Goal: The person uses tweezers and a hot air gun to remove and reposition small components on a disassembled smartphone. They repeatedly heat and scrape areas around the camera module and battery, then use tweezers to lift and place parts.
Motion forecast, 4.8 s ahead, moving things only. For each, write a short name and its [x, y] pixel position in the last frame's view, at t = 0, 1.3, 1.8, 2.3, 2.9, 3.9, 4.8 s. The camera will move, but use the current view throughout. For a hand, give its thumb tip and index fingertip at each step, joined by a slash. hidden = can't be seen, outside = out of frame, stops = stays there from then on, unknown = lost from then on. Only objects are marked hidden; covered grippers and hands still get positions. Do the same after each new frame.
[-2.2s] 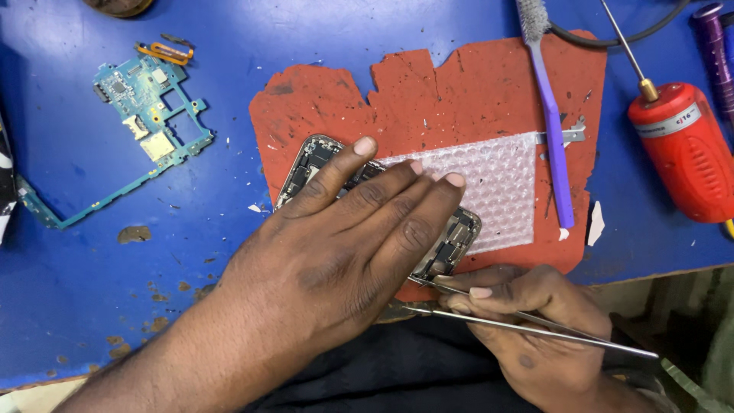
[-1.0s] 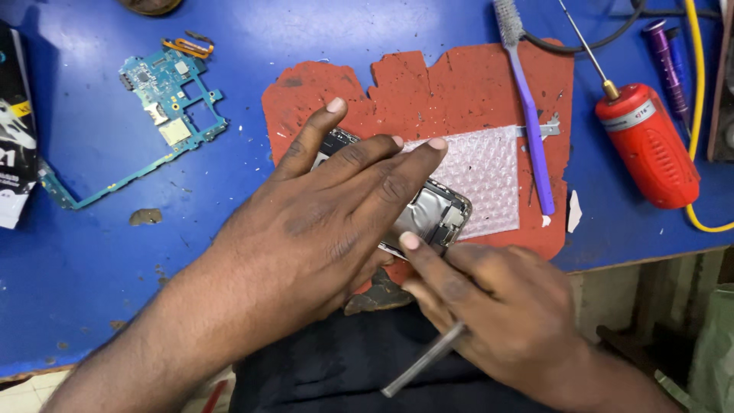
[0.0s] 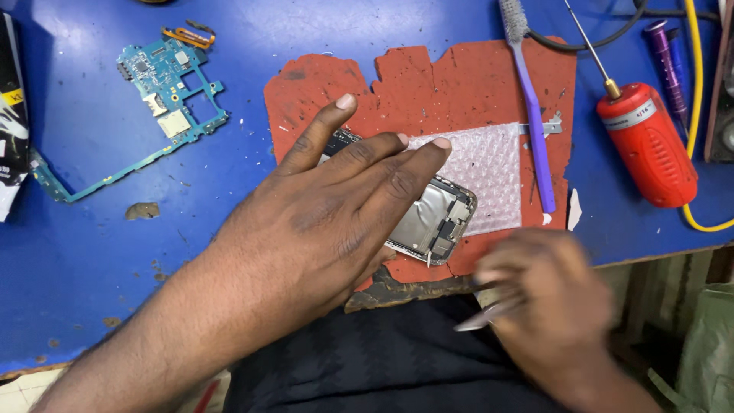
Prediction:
opened smartphone: [392, 197] [394, 197] [396, 196] [394, 198] [387, 202] [375, 199] [369, 205]
metal tweezers: [495, 312] [460, 333] [474, 341] [515, 343] [562, 189] [581, 179] [581, 179]
red rotary tool with metal rod: [646, 141] [646, 141] [646, 141] [646, 141] [646, 141] [613, 263] [584, 268]
left hand: [381, 237]/[432, 146] [383, 258]/[432, 149] [390, 254]/[436, 148] [384, 253]/[435, 149] [389, 259]/[432, 147] [436, 279]/[464, 229] [456, 274]/[493, 212]
right hand: [496, 266]/[494, 254] [442, 287]/[447, 252] [455, 289]/[451, 251] [498, 269]/[494, 255] [559, 204]/[589, 185] [572, 263]/[630, 226] [549, 275]/[599, 237]

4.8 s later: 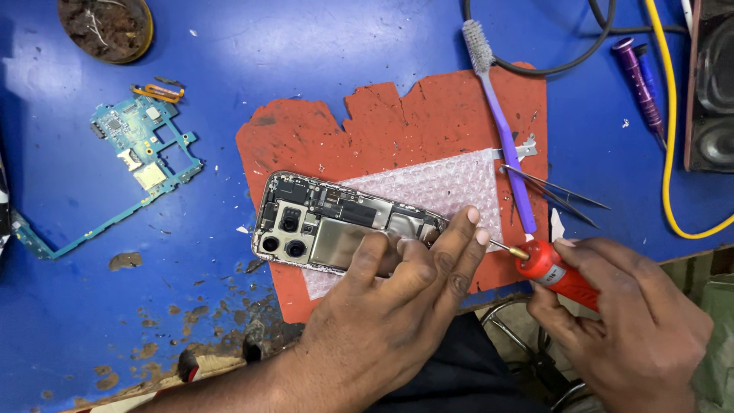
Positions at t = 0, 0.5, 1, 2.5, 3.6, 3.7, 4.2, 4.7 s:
red rotary tool with metal rod: [568, 279] [553, 273] [546, 268] [559, 269] [531, 281] [529, 281] [521, 276] [512, 270]
left hand: [438, 293]/[469, 232] [441, 297]/[469, 235] [440, 299]/[470, 238] [427, 281]/[430, 260] [424, 285]/[431, 258] stops
right hand: [533, 288]/[578, 250] [520, 273]/[561, 238] [521, 271]/[556, 235] [531, 277]/[570, 238] [506, 279]/[541, 244] [505, 277]/[540, 241] [498, 274]/[526, 235] [488, 267]/[521, 233]

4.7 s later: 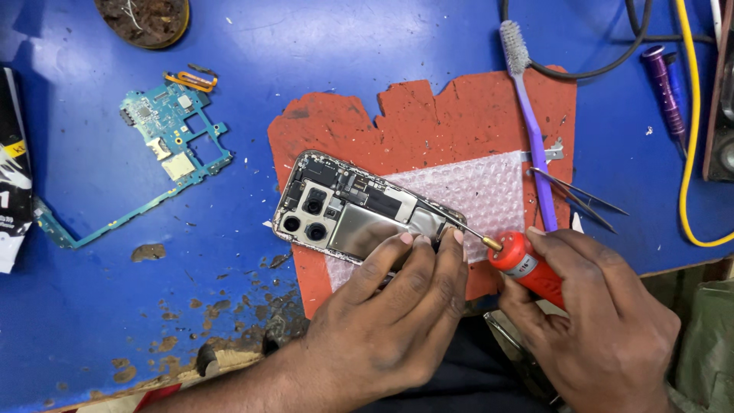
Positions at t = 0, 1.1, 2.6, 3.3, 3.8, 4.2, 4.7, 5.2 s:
opened smartphone: [368, 218] [371, 219] [371, 219] [373, 216] [383, 242] [383, 250] [359, 230] [356, 227]
red rotary tool with metal rod: [536, 272] [520, 256] [539, 267] [624, 242] [656, 168] stops
left hand: [444, 288]/[449, 261] [433, 295]/[444, 259] [434, 293]/[447, 251] [445, 291]/[453, 260] [315, 278]/[300, 148] [325, 283]/[322, 163] [312, 274]/[311, 165] [311, 274]/[305, 159]
right hand: [505, 268]/[542, 235] [488, 256]/[519, 219] [510, 272]/[538, 227] [576, 257]/[606, 211] [628, 159]/[672, 140] [412, 229]/[417, 197] [395, 210]/[399, 187] [406, 201]/[408, 179]

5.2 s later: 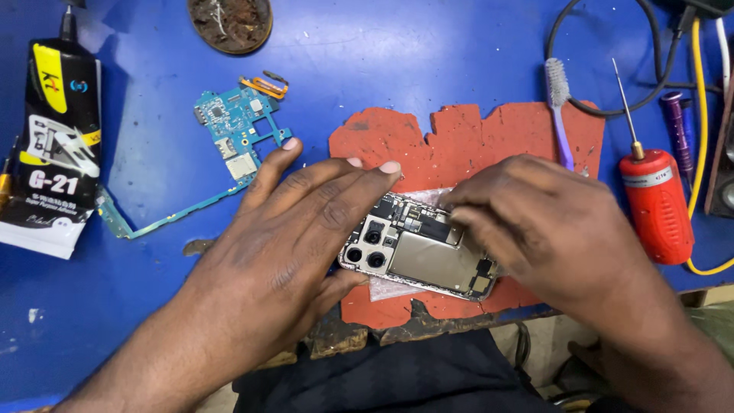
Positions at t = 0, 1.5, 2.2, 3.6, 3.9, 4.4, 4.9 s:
opened smartphone: [419, 243] [432, 242] [437, 249] [427, 250] [423, 250] [426, 256] [425, 256]
left hand: [361, 284]/[386, 176] [371, 287]/[400, 169] [372, 290]/[402, 171] [372, 289]/[395, 175] [371, 291]/[392, 171] stops
right hand: [456, 220]/[461, 200] [454, 232]/[463, 208] [509, 146]/[538, 147] [466, 168]/[500, 162] [447, 243]/[427, 216] [445, 242]/[426, 214] [465, 200]/[452, 190]

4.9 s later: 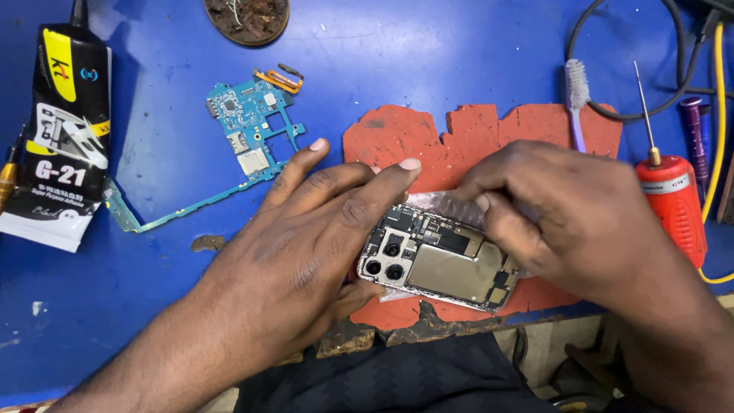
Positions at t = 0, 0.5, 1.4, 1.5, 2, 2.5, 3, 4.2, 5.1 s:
right hand: [479, 200]/[467, 189] [436, 229]/[452, 208] [435, 217]/[455, 206] [446, 212]/[466, 201] [462, 214]/[474, 196] [443, 224]/[453, 211] [530, 166]/[538, 162] [450, 242]/[459, 222] [518, 187]/[534, 175]

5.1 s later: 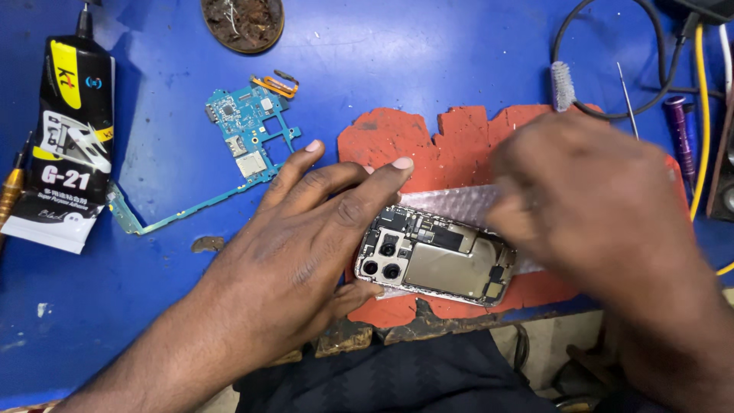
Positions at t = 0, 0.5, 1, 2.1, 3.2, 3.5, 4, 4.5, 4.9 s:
right hand: [505, 182]/[519, 170] [510, 166]/[536, 170] [443, 222]/[453, 210] [446, 245]/[456, 220] [563, 152]/[570, 149] [587, 132]/[582, 154] [437, 221]/[447, 205] [438, 237]/[455, 223] [438, 242]/[439, 214]

